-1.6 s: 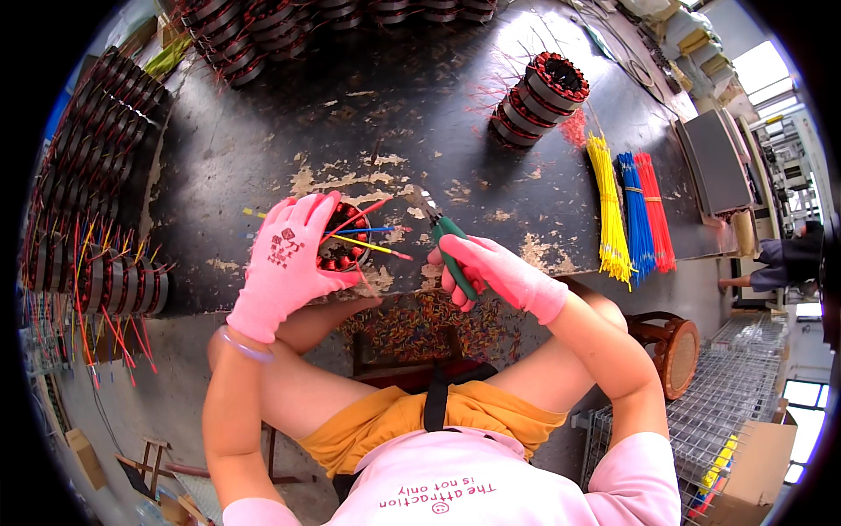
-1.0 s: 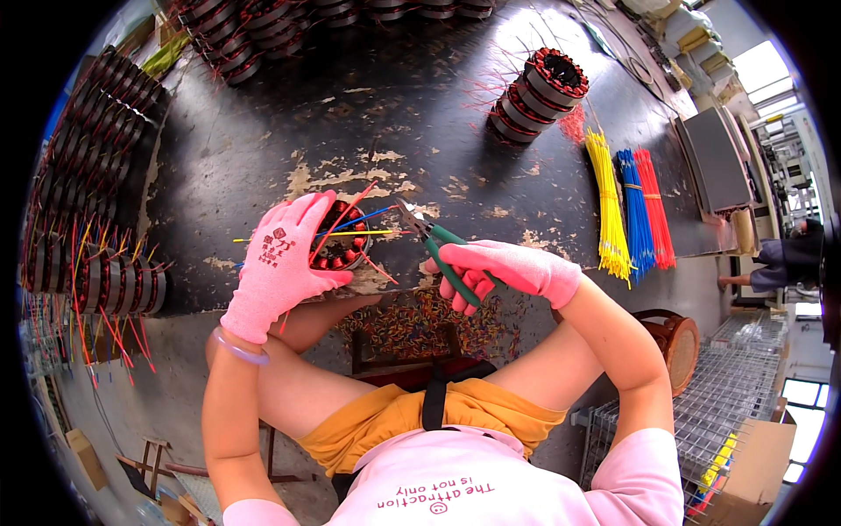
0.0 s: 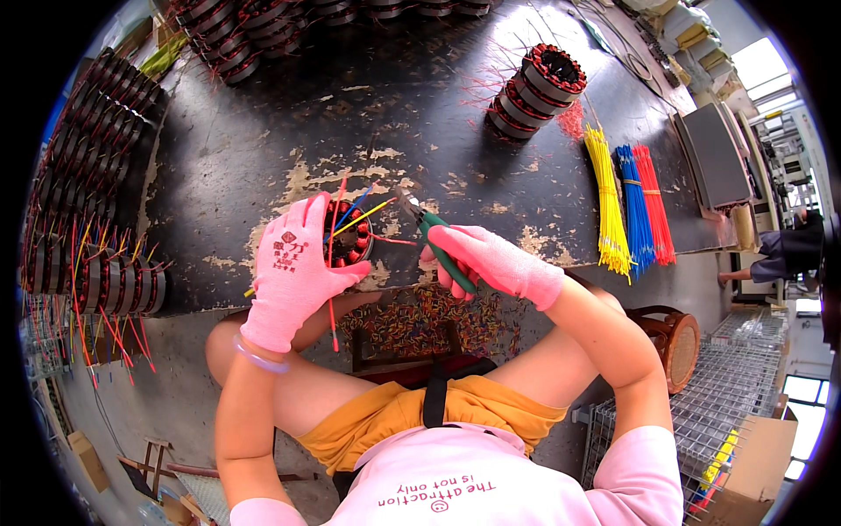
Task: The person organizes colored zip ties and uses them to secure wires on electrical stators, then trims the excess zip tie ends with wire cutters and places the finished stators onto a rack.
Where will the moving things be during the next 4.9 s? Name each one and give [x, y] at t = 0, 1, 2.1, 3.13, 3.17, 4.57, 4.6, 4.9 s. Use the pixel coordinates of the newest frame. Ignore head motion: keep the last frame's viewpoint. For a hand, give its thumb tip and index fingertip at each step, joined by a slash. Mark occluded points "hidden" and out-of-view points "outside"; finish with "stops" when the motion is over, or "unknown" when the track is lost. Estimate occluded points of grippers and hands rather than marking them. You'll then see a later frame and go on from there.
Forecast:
stator with colored wire sleeves: [340, 234] [320, 240] [73, 282] stops
green-handled wire cutters: [430, 227] [425, 240] [349, 267] [267, 238] [263, 239] [271, 231] [275, 228] [237, 194]
red-wound stator: [553, 74] [553, 74] [553, 74] [556, 76] [554, 75] [538, 66] [547, 66] outside
left hand: [354, 266]/[322, 196] [356, 262]/[291, 215] [304, 308]/[296, 251] [259, 249]/[287, 222] [259, 249]/[286, 221] [267, 234]/[286, 206] [270, 233]/[291, 205] [246, 215]/[259, 189]
right hand: [432, 229]/[426, 256] [442, 238]/[422, 265] [358, 313]/[372, 227] [534, 95]/[574, 63] [534, 94]/[574, 62] [509, 72]/[555, 52] [514, 74]/[559, 52] [442, 4]/outside

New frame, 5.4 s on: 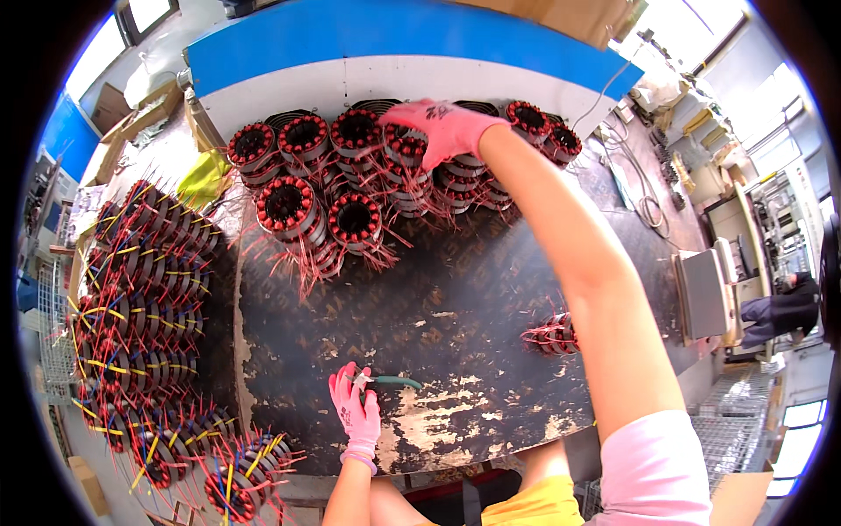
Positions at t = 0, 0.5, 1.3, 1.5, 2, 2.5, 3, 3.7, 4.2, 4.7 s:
red-wound stator: [568, 331] [568, 331] [568, 331] [568, 331] [584, 322] [408, 152] [358, 219] stops
left hand: [371, 394]/[369, 372] [378, 399]/[370, 383] [374, 403]/[364, 388] [373, 403]/[363, 388] [373, 400]/[363, 383] [381, 401]/[370, 385] [386, 397]/[374, 379] [383, 400]/[371, 384] [379, 399]/[366, 385] [371, 398]/[361, 382]
right hand: [433, 165]/[384, 119] [410, 259]/[408, 256] [432, 227]/[423, 221] [558, 322]/[575, 278] [573, 342]/[587, 286] [429, 171]/[383, 124] [381, 223]/[331, 201] [359, 271]/[363, 255] [445, 324]/[446, 303] [552, 358]/[569, 307]

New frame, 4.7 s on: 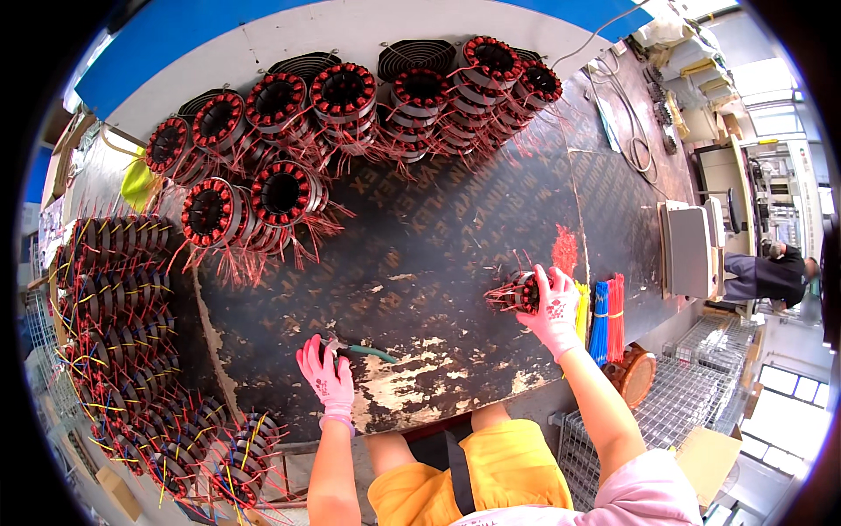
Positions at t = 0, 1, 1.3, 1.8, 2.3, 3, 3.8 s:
red-wound stator: [530, 292] [271, 190] stops
red-wound stator: [514, 293] [514, 293] [527, 291] [500, 225] [411, 88] [410, 69] [416, 76]
right hand: [523, 313]/[541, 263] [356, 174]/[316, 148] [517, 311]/[536, 259] [502, 240]/[482, 181] [436, 87]/[373, 64] [406, 92]/[424, 62] [451, 271]/[446, 246]

